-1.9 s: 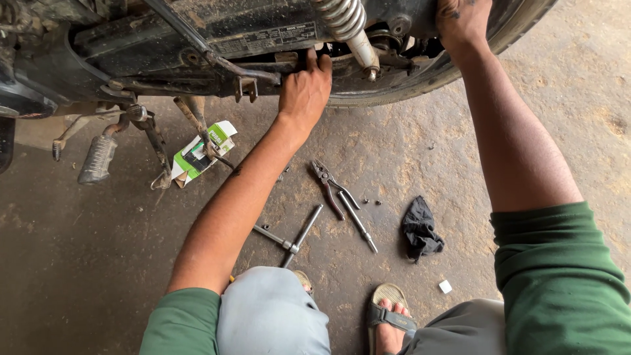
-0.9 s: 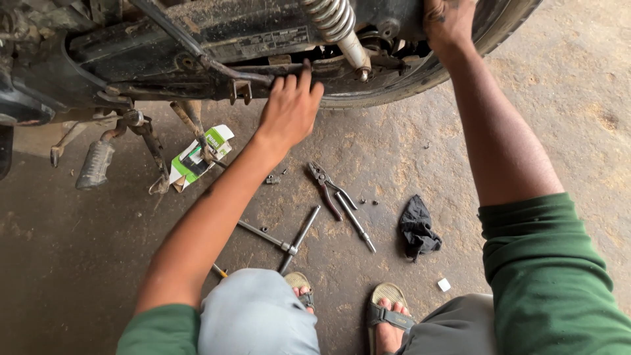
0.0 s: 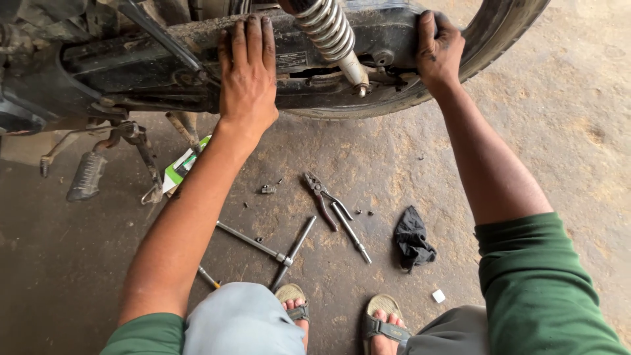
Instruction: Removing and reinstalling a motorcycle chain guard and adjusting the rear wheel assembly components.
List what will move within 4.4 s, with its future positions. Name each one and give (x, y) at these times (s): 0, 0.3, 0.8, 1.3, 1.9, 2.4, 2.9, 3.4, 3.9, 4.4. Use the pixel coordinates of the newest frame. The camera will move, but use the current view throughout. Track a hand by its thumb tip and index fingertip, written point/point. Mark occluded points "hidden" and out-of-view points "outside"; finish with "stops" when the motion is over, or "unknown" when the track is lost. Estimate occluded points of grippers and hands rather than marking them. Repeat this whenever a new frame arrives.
black motorcycle chain guard: (258, 47) (251, 49) (248, 50) (246, 53) (250, 52) (251, 47) (251, 49) (258, 49) stops
left hand: (265, 85)/(261, 18) (261, 84)/(257, 16) (256, 95)/(252, 21) (260, 94)/(252, 17) (254, 87)/(249, 17) (258, 91)/(250, 14) (259, 92)/(252, 19) (258, 88)/(255, 19) (260, 91)/(256, 21) (261, 92)/(258, 23)
right hand: (426, 15)/(420, 23) (427, 16)/(418, 19) (415, 34)/(423, 18) (414, 37)/(424, 22) (437, 37)/(427, 35) (421, 66)/(417, 53) (427, 65)/(424, 51) (419, 59)/(429, 26) (377, 75)/(369, 21) (383, 76)/(373, 25)

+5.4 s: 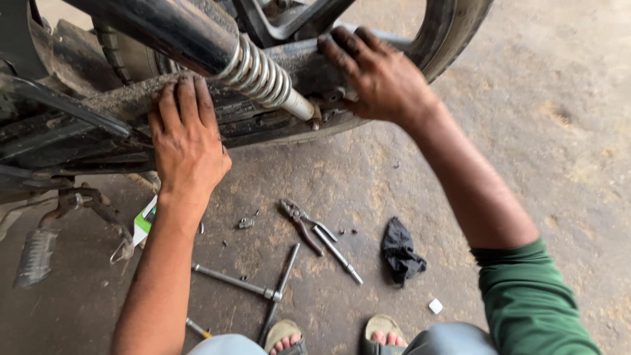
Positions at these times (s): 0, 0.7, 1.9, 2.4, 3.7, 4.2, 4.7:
black motorcycle chain guard: (202, 102) (202, 95) (242, 89) (227, 111) (182, 138) (201, 119) (204, 126)
left hand: (210, 132)/(193, 72) (206, 135)/(185, 77) (372, 91)/(343, 59) (361, 136)/(373, 114) (122, 168)/(122, 189) (240, 68)/(233, 58) (252, 77)/(239, 63)
right hand: (342, 101)/(323, 35) (376, 86)/(371, 66) (379, 78)/(355, 76) (381, 69)/(368, 53) (243, 151)/(224, 148) (291, 161)/(271, 153) (293, 170)/(272, 160)

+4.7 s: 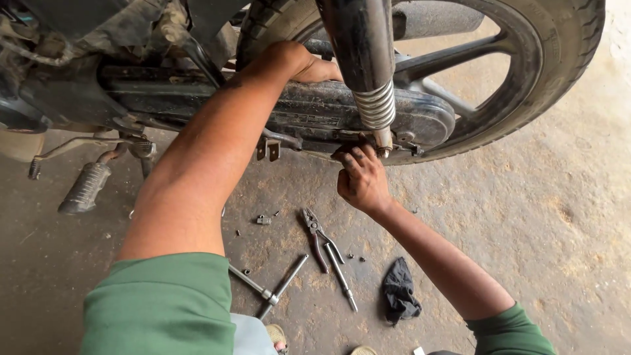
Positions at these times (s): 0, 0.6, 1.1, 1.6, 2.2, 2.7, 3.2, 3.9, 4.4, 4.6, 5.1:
black motorcycle chain guard: (288, 106) (284, 106) (294, 115) (295, 106) (299, 101) (298, 106) (299, 109) (291, 116) (301, 105) (290, 105) (281, 105)
left hand: (352, 82)/(331, 67) (344, 96)/(347, 77) (343, 111)/(349, 92) (352, 104)/(360, 87) (340, 98)/(330, 70) (336, 99)/(330, 68) (337, 99)/(333, 83) (342, 123)/(346, 100) (343, 115)/(351, 104) (338, 110)/(344, 99) (343, 121)/(345, 104)
right hand: (349, 172)/(336, 156) (477, 116)/(449, 110) (473, 109)/(451, 122) (483, 103)/(463, 127) (493, 95)/(472, 124) (485, 99)/(463, 127) (476, 102)/(459, 130) (469, 116)/(449, 128) (485, 118)/(451, 131) (482, 120)/(448, 125) (476, 123)/(448, 136)

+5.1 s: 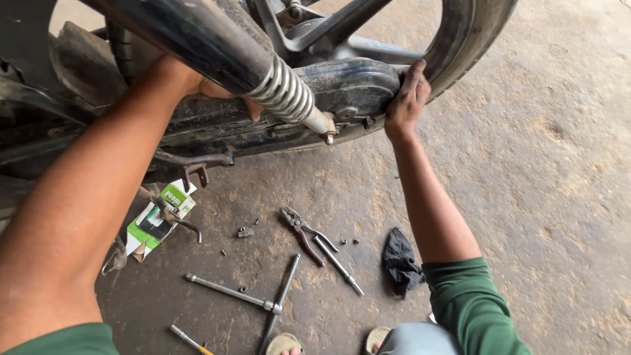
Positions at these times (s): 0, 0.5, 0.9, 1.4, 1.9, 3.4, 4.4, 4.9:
black motorcycle chain guard: (192, 117) (194, 118) (195, 130) (213, 124) (205, 127) (155, 154) stops
black rag: (400, 262) (400, 262) (400, 262) (400, 262) (400, 262) (314, 260) (148, 92) (304, 129)
left hand: (268, 113)/(269, 92) (271, 119)/(265, 90) (233, 123)/(233, 106) (234, 122)/(240, 114) (230, 124)/(242, 119) (290, 215)/(300, 199) (253, 221)/(302, 211) (259, 229)/(297, 224)
right hand: (422, 68)/(400, 90) (413, 71)/(380, 80) (405, 77)/(388, 83) (409, 72)/(386, 75) (404, 70)/(385, 77) (325, 270)/(320, 242) (168, 125)/(153, 109) (305, 156)/(280, 144)

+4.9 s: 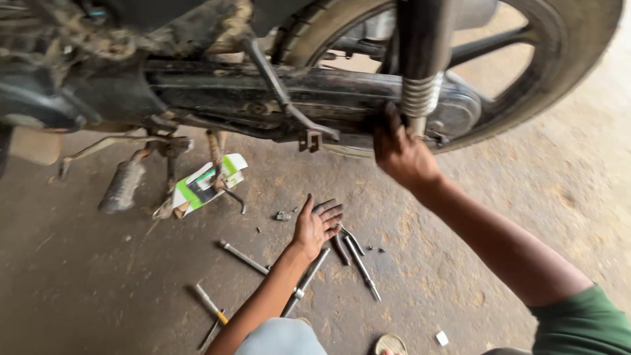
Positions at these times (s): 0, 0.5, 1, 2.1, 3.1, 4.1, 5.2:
black rag: (387, 118) (423, 87) (403, 243) (422, 271) stops
small dark bolt: (370, 248) (370, 248) (370, 248) (352, 248) (350, 195) (415, 164) (377, 180)
small dark bolt: (382, 250) (382, 250) (382, 250) (368, 238) (403, 157) (433, 126) (442, 126)
left hand: (310, 195)/(338, 202) (325, 197)/(349, 206) (330, 208)/(340, 210) (355, 254)/(353, 250) (350, 198)/(349, 196) (396, 171)/(391, 170) (356, 192)/(355, 181)
right hand: (390, 135)/(374, 121) (434, 108)/(421, 98) (408, 237)/(408, 226) (369, 241)/(370, 235) (405, 160)/(404, 155) (422, 131)/(432, 127) (431, 129)/(435, 130)

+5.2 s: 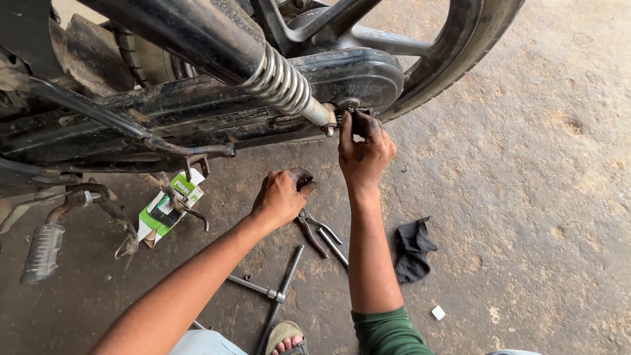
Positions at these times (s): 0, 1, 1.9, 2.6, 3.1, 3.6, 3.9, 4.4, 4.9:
small dark bolt: (312, 181) (312, 180) (289, 137) (143, 193) (137, 145) (116, 150) (122, 150) (124, 150) (133, 146)
small dark bolt: (350, 110) (344, 106) (328, 111) stops
left hand: (305, 193)/(304, 179) (315, 188)/(304, 190) (290, 145)/(292, 142) (153, 198)/(146, 193) (138, 154)/(135, 154) (124, 157)/(111, 156) (129, 157)/(116, 156) (131, 156)/(116, 152) (139, 153)/(139, 161)
right hand: (348, 113)/(354, 112) (340, 111)/(345, 112) (339, 125)/(331, 125) (211, 223)/(211, 212) (192, 248)/(193, 236) (195, 248)/(196, 236) (188, 252)/(191, 240) (190, 257)/(193, 243) (193, 259)/(195, 246)

